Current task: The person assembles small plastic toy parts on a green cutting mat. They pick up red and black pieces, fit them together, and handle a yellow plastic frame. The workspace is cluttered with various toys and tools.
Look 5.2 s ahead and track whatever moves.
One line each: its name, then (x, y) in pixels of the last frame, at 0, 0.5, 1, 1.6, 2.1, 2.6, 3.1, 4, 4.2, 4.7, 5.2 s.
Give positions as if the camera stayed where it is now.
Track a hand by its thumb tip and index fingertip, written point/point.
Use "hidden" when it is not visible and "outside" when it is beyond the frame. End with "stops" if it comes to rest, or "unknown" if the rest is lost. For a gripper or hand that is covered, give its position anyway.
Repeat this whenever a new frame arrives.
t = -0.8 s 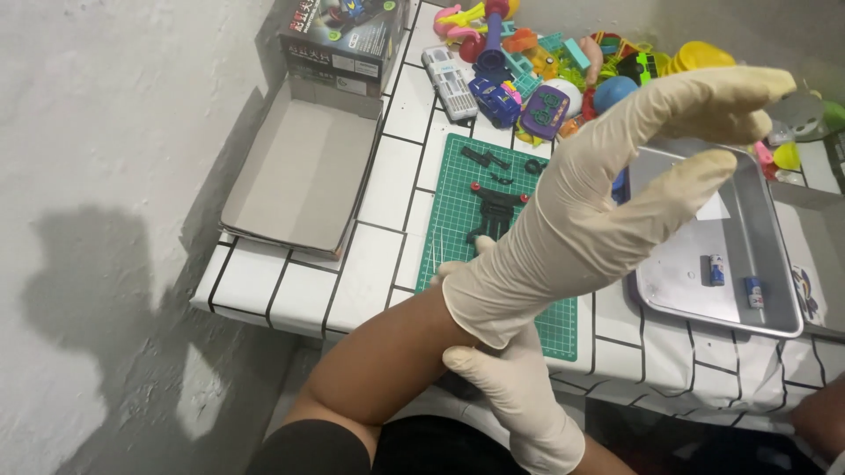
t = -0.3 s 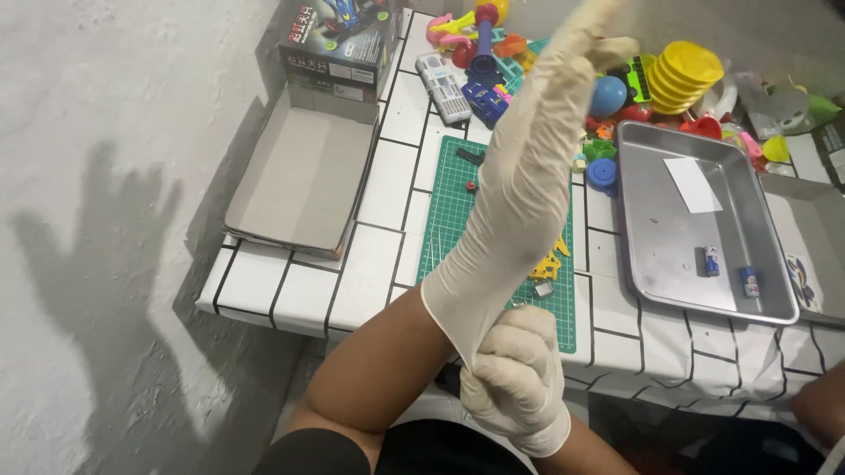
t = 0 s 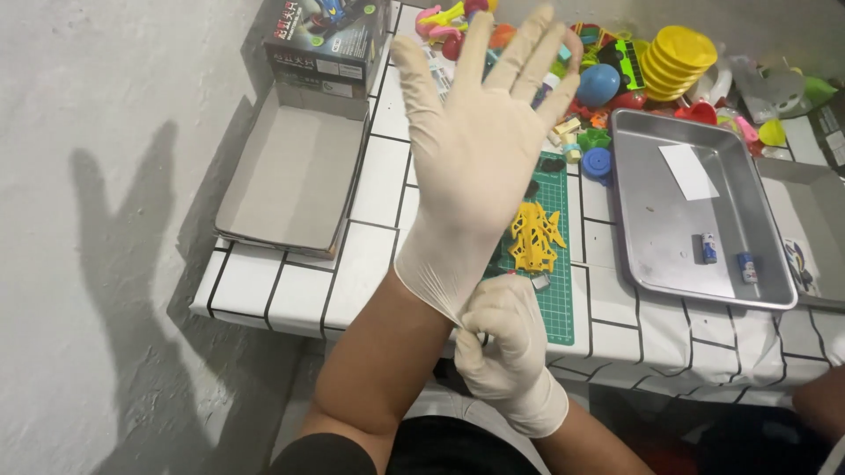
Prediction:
black toy tire: hidden hidden hidden (523, 154) (536, 120) (539, 130) (535, 130) (545, 128) stops
black toy wheel hub: hidden hidden hidden (557, 160) (554, 131) (547, 138) (544, 134) stops
left hand: (390, 47)/(487, 1) (480, 88)/(557, 41) (559, 131)/(568, 115) (514, 165)/(514, 150) (526, 148)/(528, 121) (531, 158)/(536, 137) (536, 158)/(541, 135) (536, 149)/(546, 122) (537, 155)/(547, 129) stops
right hand: (464, 324)/(468, 326) (459, 282)/(461, 280) (570, 156)/(567, 141) (545, 174)/(548, 163) (540, 159)/(548, 135) (526, 167)/(541, 148) (525, 166)/(539, 154) (530, 168)/(546, 148) (532, 167)/(544, 147) (528, 168)/(538, 152) (534, 170)/(540, 161)

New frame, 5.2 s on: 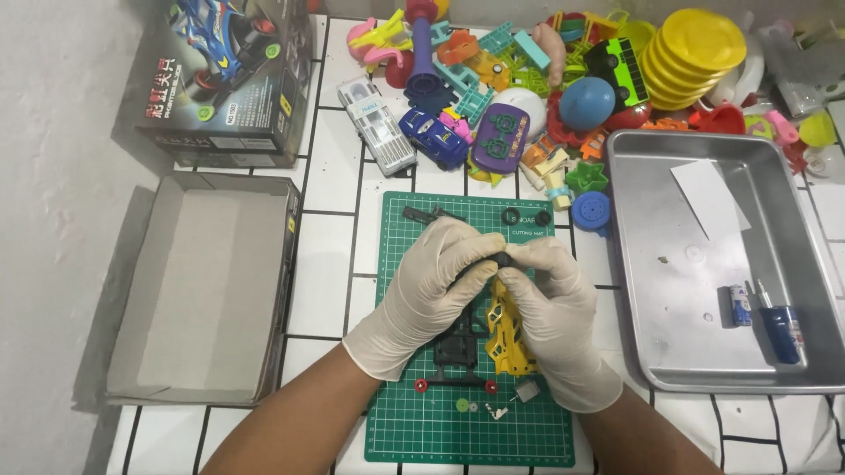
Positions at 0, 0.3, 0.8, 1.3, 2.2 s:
black toy tire: (499, 260) (493, 253) (521, 250) (515, 259) (515, 263)
black toy wheel hub: (504, 261) (498, 253) (522, 250) (516, 259) (515, 263)
left hand: (496, 260)/(504, 238) (490, 253)/(493, 227) (474, 244)/(479, 215) (478, 244)/(485, 223) (482, 238)/(497, 230)
right hand: (504, 266)/(510, 256) (490, 268)/(506, 235) (526, 263)/(520, 234) (517, 268)/(505, 244) (566, 255)/(547, 221)

